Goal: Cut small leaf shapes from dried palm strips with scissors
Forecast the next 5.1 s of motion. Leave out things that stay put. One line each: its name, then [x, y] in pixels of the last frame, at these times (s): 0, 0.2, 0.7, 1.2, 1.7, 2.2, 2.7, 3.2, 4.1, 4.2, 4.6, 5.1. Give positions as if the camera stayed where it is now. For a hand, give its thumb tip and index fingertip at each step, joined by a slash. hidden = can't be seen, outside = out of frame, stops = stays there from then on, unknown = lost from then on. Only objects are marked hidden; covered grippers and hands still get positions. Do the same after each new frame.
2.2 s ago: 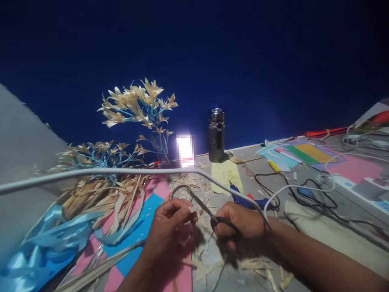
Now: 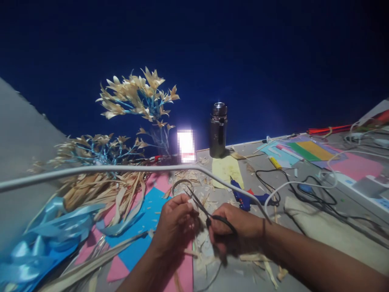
black-handled scissors: [206, 213] [208, 215] [209, 207] [209, 217] [211, 217] [210, 213] [210, 215] [210, 214] [209, 215] [209, 215] [210, 203] [223, 179]
left hand: [197, 204]/[191, 207] [197, 206]/[189, 209] [197, 206]/[190, 206] [196, 208]/[188, 210] [196, 206]/[189, 208] [193, 201]/[188, 203] [193, 201]/[187, 204] [193, 202]/[187, 204] [194, 200]/[187, 204] [194, 201]/[187, 205] [195, 200]/[191, 201] [202, 157]/[200, 159]
right hand: [209, 226]/[213, 243] [208, 233]/[216, 246] [207, 225]/[215, 237] [212, 242]/[224, 244] [213, 237]/[226, 242] [212, 234]/[224, 240] [211, 236]/[224, 242] [211, 235]/[225, 240] [211, 237]/[222, 240] [210, 237]/[223, 240] [207, 221]/[221, 228] [217, 185]/[223, 200]

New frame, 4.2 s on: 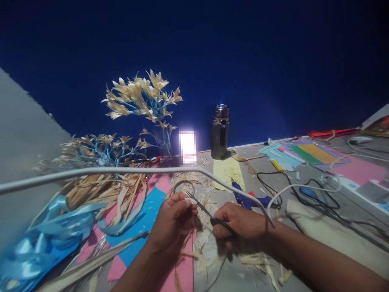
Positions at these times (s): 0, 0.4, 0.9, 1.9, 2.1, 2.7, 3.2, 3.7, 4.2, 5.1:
black-handled scissors: [210, 216] [211, 204] [224, 180] [224, 180] [223, 182] [222, 184] [221, 187] [223, 191] [221, 192] [218, 195]
short pale dried palm strip: hidden hidden hidden hidden hidden [210, 209] [204, 200] [209, 213] [214, 215] [210, 207]
left hand: [195, 201]/[189, 205] [196, 200]/[192, 202] [204, 159]/[201, 160] [177, 192]/[177, 196] [186, 220]/[183, 230] [208, 203]/[209, 206] [200, 195]/[206, 196] [208, 215]/[203, 221] [217, 212]/[209, 225] [212, 207]/[207, 212]
right hand: [211, 238]/[224, 242] [208, 222]/[222, 229] [218, 186]/[224, 201] [217, 190]/[222, 200] [216, 191]/[222, 202] [215, 196]/[220, 203] [210, 212]/[216, 207] [214, 218]/[217, 214] [214, 220]/[220, 219] [208, 222]/[213, 215]

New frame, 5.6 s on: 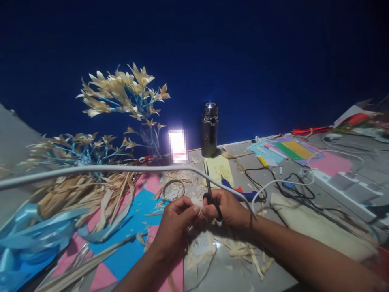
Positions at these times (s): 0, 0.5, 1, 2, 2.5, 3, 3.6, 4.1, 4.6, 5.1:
black-handled scissors: [209, 190] [208, 191] [207, 196] [198, 213] [198, 210] [197, 208] [197, 211] [197, 212] [197, 210] [197, 209]
short pale dried palm strip: [199, 206] [198, 205] [199, 213] [173, 186] [172, 184] [186, 196] stops
left hand: [201, 206]/[194, 210] [200, 207]/[194, 211] [201, 211]/[195, 212] [177, 192]/[173, 193] [177, 191]/[172, 192] [190, 199]/[183, 201] [184, 194]/[182, 197] [187, 196]/[180, 203] stops
right hand: [200, 213]/[204, 209] [198, 214]/[204, 209] [204, 222]/[204, 217] [200, 234]/[208, 241] [201, 234]/[209, 240] [197, 228]/[206, 237] [193, 230]/[206, 236] [190, 235]/[206, 234] [193, 229]/[205, 235] [193, 225]/[207, 235]

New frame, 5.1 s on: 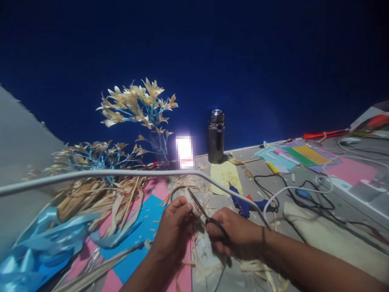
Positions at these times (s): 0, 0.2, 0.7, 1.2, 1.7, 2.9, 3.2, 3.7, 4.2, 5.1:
black-handled scissors: [206, 217] [207, 218] [208, 218] [208, 216] [209, 215] [222, 195] [229, 190] [224, 194] [227, 187] [210, 206]
short pale dried palm strip: [194, 206] [193, 205] [194, 208] [190, 207] [193, 205] [207, 221] [207, 207] [207, 216] [208, 208] [196, 203]
left hand: [195, 205]/[189, 209] [196, 208]/[190, 208] [196, 207]/[189, 211] [181, 193]/[187, 205] [194, 204]/[188, 209] [209, 220]/[202, 226] [211, 215]/[207, 212] [204, 211]/[201, 219] [207, 211]/[203, 216] [199, 205]/[194, 209]
right hand: [202, 233]/[216, 245] [205, 235]/[216, 247] [210, 240]/[221, 246] [211, 237]/[221, 243] [210, 234]/[222, 239] [209, 221]/[214, 213] [212, 208]/[216, 203] [210, 217]/[214, 210] [211, 205]/[215, 200] [204, 222]/[206, 230]

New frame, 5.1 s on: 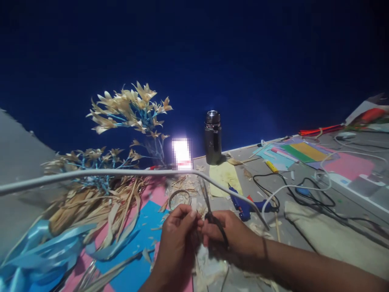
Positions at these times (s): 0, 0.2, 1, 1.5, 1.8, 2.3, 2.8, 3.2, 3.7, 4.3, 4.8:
black-handled scissors: [209, 211] [220, 194] [218, 198] [219, 197] [220, 191] [225, 188] [223, 190] [206, 213] [205, 222] [205, 221] [219, 198]
short pale dried palm strip: [194, 208] [204, 214] [213, 227] [212, 231] [214, 233] [210, 229] [212, 220] [193, 203] [193, 202] [193, 202] [205, 229]
left hand: [197, 210]/[192, 214] [205, 223]/[198, 226] [214, 226]/[210, 236] [217, 233]/[211, 236] [218, 236]/[211, 241] [212, 226]/[208, 236] [212, 223]/[208, 229] [193, 205]/[190, 208] [197, 208]/[194, 210] [198, 209]/[193, 210] [204, 235]/[199, 235]
right hand: [203, 228]/[206, 236] [206, 221]/[210, 212] [209, 229]/[212, 217] [211, 231]/[212, 219] [216, 222]/[217, 222] [218, 216]/[216, 212] [209, 212]/[213, 206] [201, 221]/[199, 238] [198, 238]/[203, 253] [199, 239]/[213, 257] [207, 229]/[207, 220]

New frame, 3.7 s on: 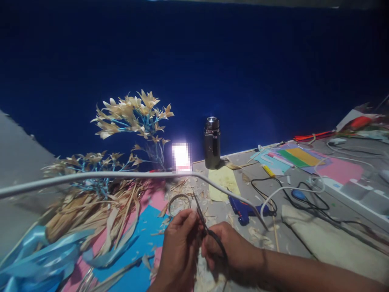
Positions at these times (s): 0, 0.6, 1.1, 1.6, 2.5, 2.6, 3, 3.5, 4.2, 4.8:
black-handled scissors: [205, 226] [205, 225] [219, 203] [210, 229] [209, 246] [209, 246] [209, 243] [209, 236] [210, 221] [225, 196]
short pale dried palm strip: [194, 207] [194, 206] [206, 233] [192, 230] [190, 236] [189, 236] [188, 233] [190, 224] [191, 219] [207, 217]
left hand: [198, 212]/[195, 215] [199, 213]/[194, 215] [205, 239]/[200, 240] [189, 232]/[186, 232] [187, 236]/[186, 238] [186, 237]/[185, 237] [183, 229]/[185, 233] [189, 222]/[188, 223] [190, 219]/[187, 222] [207, 221]/[204, 226]
right hand: [199, 243]/[204, 258] [200, 243]/[213, 262] [208, 233]/[208, 224] [212, 259]/[217, 261] [217, 279]/[229, 277] [218, 283]/[228, 277] [216, 279]/[227, 273] [213, 265]/[226, 263] [209, 247]/[218, 252] [210, 221]/[211, 212]

